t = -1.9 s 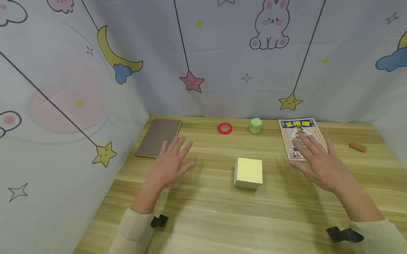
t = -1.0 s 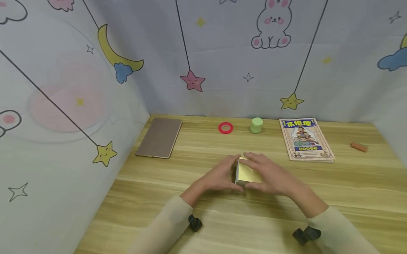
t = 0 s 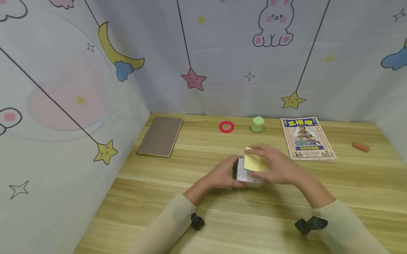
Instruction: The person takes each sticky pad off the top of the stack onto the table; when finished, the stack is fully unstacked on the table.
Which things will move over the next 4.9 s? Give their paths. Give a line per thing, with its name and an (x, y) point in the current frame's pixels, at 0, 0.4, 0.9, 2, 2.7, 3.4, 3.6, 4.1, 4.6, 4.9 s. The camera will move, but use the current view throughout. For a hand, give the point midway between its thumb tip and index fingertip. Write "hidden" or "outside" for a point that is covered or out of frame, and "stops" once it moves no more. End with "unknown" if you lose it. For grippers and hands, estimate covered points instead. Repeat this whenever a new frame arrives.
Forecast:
yellow sticky pad: (256, 160) (262, 145) stops
pink patterned sticky pad: (248, 173) (248, 173) (248, 173) (250, 171) (250, 170) (251, 144) (247, 139) (235, 145) (230, 146) (230, 147)
right hand: (243, 161) (252, 143) (250, 148) (242, 169) (239, 173) (240, 147) (238, 141) (228, 145) (223, 148) (223, 147)

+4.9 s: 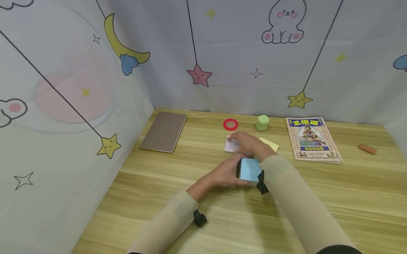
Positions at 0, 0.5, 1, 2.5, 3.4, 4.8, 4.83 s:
blue sticky pad: (252, 170) (252, 170) (253, 170) (297, 176) stops
blue sticky pad: hidden hidden hidden (253, 171) (253, 171) (278, 169) (281, 169)
right hand: (227, 145) (233, 143) (241, 173) (283, 174) (265, 169) (267, 172) (270, 172)

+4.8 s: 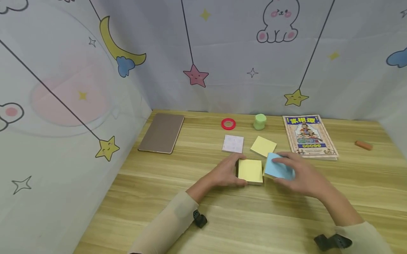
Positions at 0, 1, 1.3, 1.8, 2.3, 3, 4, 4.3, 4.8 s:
blue sticky pad: (279, 167) (331, 185) stops
yellow sticky pad: (251, 171) (251, 171) (251, 171) (251, 171) (250, 171) (252, 171) (318, 212) (319, 211) (327, 208)
right hand: (268, 170) (318, 185) (318, 183) (282, 173) (243, 175) (244, 174) (305, 215) (308, 215) (306, 207)

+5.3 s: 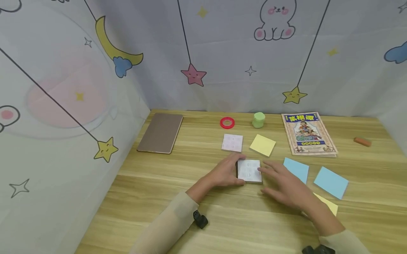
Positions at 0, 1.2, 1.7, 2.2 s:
white patterned sticky pad: (249, 171) (255, 169) (278, 187) (278, 193)
right hand: (256, 178) (247, 172) (268, 187) (269, 195)

